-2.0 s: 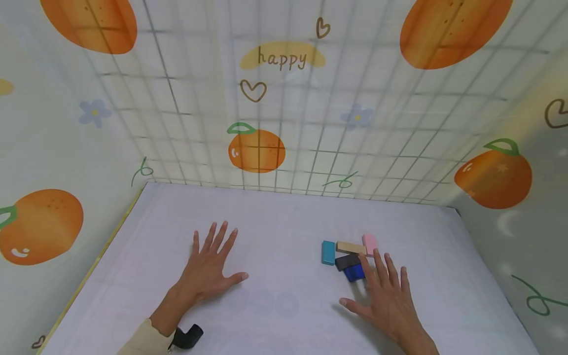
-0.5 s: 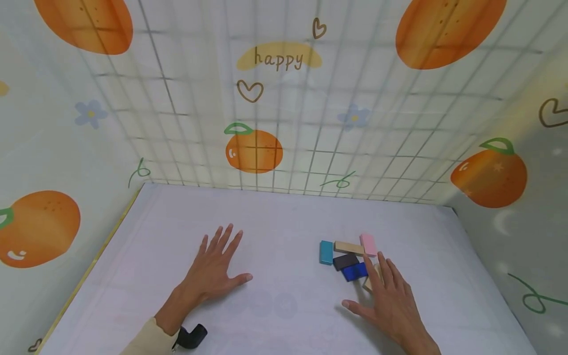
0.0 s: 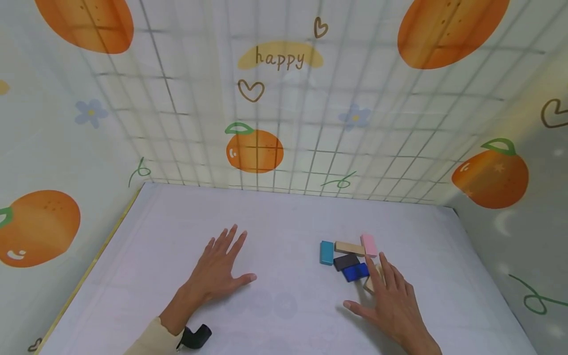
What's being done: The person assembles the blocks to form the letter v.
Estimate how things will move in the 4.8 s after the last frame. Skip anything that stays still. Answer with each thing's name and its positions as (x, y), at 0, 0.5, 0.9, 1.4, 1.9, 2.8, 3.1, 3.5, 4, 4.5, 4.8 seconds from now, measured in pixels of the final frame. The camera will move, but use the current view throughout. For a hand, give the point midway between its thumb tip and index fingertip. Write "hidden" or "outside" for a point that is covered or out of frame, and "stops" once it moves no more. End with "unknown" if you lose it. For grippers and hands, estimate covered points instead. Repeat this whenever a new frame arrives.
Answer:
left hand: (270, 249) (275, 250) (279, 249) (284, 252) (290, 253) (300, 253) (304, 253) (309, 252) (316, 254) unknown
right hand: (369, 274) (374, 274) (381, 273) (385, 274) (386, 273) (386, 272) (386, 273) (385, 273) (383, 273) stops

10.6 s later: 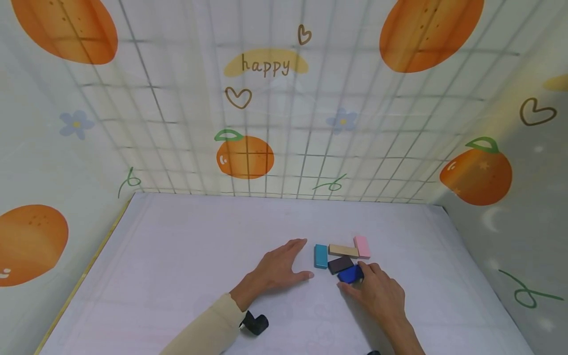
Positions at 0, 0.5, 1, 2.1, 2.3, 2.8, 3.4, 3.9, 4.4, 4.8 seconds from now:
left hand: (326, 252) (328, 252) (331, 251) (336, 246) (337, 246) (340, 246) (341, 249) stops

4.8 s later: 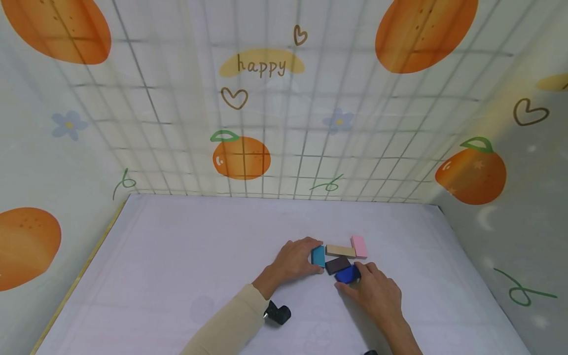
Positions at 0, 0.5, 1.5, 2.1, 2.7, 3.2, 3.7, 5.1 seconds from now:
teal rectangular block: (318, 256) (318, 256) (318, 256) (318, 256) (319, 256) (316, 256) (314, 256) (306, 259)
left hand: (339, 253) (339, 253) (339, 253) (339, 253) (339, 252) (336, 252) (335, 252) (327, 255)

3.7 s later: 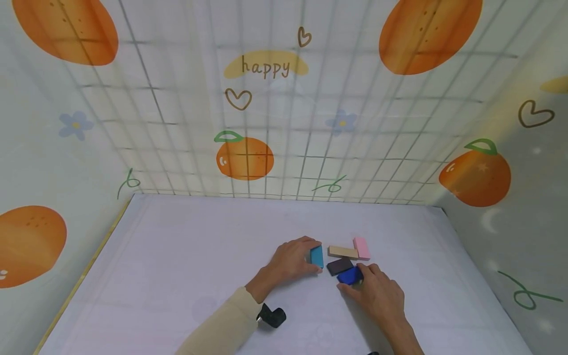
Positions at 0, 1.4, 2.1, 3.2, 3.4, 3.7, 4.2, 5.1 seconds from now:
teal rectangular block: (316, 256) (308, 260) (299, 259) (286, 262) (283, 263) (282, 263) (280, 263) (272, 272)
left hand: (337, 253) (329, 256) (320, 255) (308, 258) (305, 259) (304, 259) (302, 259) (295, 266)

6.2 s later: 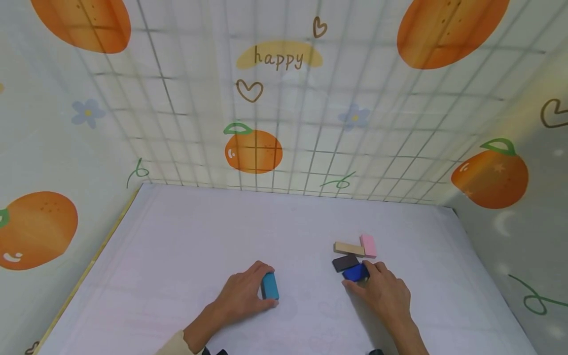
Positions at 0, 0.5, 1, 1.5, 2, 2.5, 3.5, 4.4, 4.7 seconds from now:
left hand: (295, 282) (293, 287) (292, 289) stops

